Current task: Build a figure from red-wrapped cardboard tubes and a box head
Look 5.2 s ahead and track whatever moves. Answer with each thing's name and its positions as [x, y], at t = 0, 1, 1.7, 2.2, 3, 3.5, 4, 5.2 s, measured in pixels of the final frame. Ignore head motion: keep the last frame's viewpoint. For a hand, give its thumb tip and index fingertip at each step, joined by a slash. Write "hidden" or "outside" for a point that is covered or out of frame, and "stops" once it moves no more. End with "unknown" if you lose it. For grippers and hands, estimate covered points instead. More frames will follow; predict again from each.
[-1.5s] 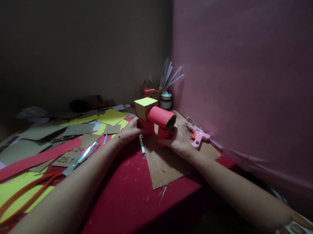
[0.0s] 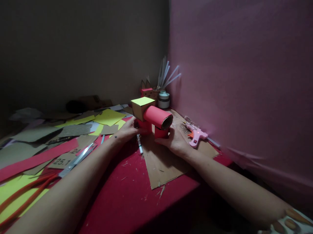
left hand: [148, 133]/[148, 121] [148, 132]/[146, 122] [149, 131]/[146, 122] [148, 131]/[145, 120] [132, 134]/[129, 132] [139, 145]/[144, 143] [139, 144]/[144, 144] [140, 142]/[143, 137]
right hand: [156, 140]/[157, 127] [156, 142]/[155, 128] [156, 142]/[154, 128] [159, 136]/[159, 120] [172, 130]/[171, 120] [169, 136]/[165, 122] [155, 142]/[158, 123] [156, 142]/[156, 132]

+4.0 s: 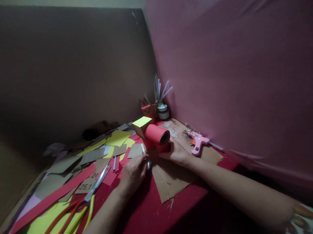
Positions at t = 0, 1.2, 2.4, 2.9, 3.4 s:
short red-wrapped cardboard tube: [164, 148] [165, 147] [178, 158] [185, 166] [187, 166]
left hand: [146, 161]/[151, 159] [147, 158]/[148, 152] [157, 141]/[157, 125] [154, 139]/[154, 124] [153, 139]/[160, 125]
right hand: [159, 156]/[160, 137] [161, 155]/[159, 146] [176, 170]/[170, 152] [181, 176]/[177, 158] [184, 177]/[180, 159]

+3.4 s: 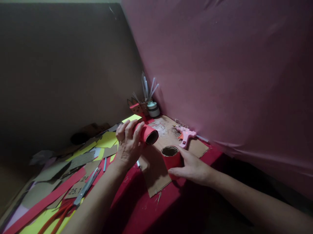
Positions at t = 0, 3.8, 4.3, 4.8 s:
short red-wrapped cardboard tube: [173, 161] [136, 145] [135, 145] [137, 143]
pink hot glue gun: [186, 135] [106, 193] [105, 191] [104, 189]
left hand: [140, 137]/[144, 123] [118, 178]/[120, 166] unknown
right hand: [169, 171]/[165, 154] [136, 155]/[129, 140] [137, 153]/[129, 139] [137, 150]/[131, 135]

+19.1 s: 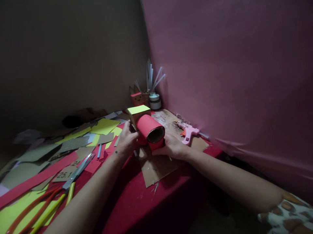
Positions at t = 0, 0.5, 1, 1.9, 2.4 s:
left hand: [145, 132]/[140, 123] [146, 131]/[140, 123] [148, 134]/[140, 123] [151, 137]/[144, 122] [152, 136]/[146, 121]
right hand: [151, 155]/[147, 133] [152, 157]/[147, 136] [156, 157]/[151, 141] [156, 157]/[154, 139] [156, 157]/[153, 139]

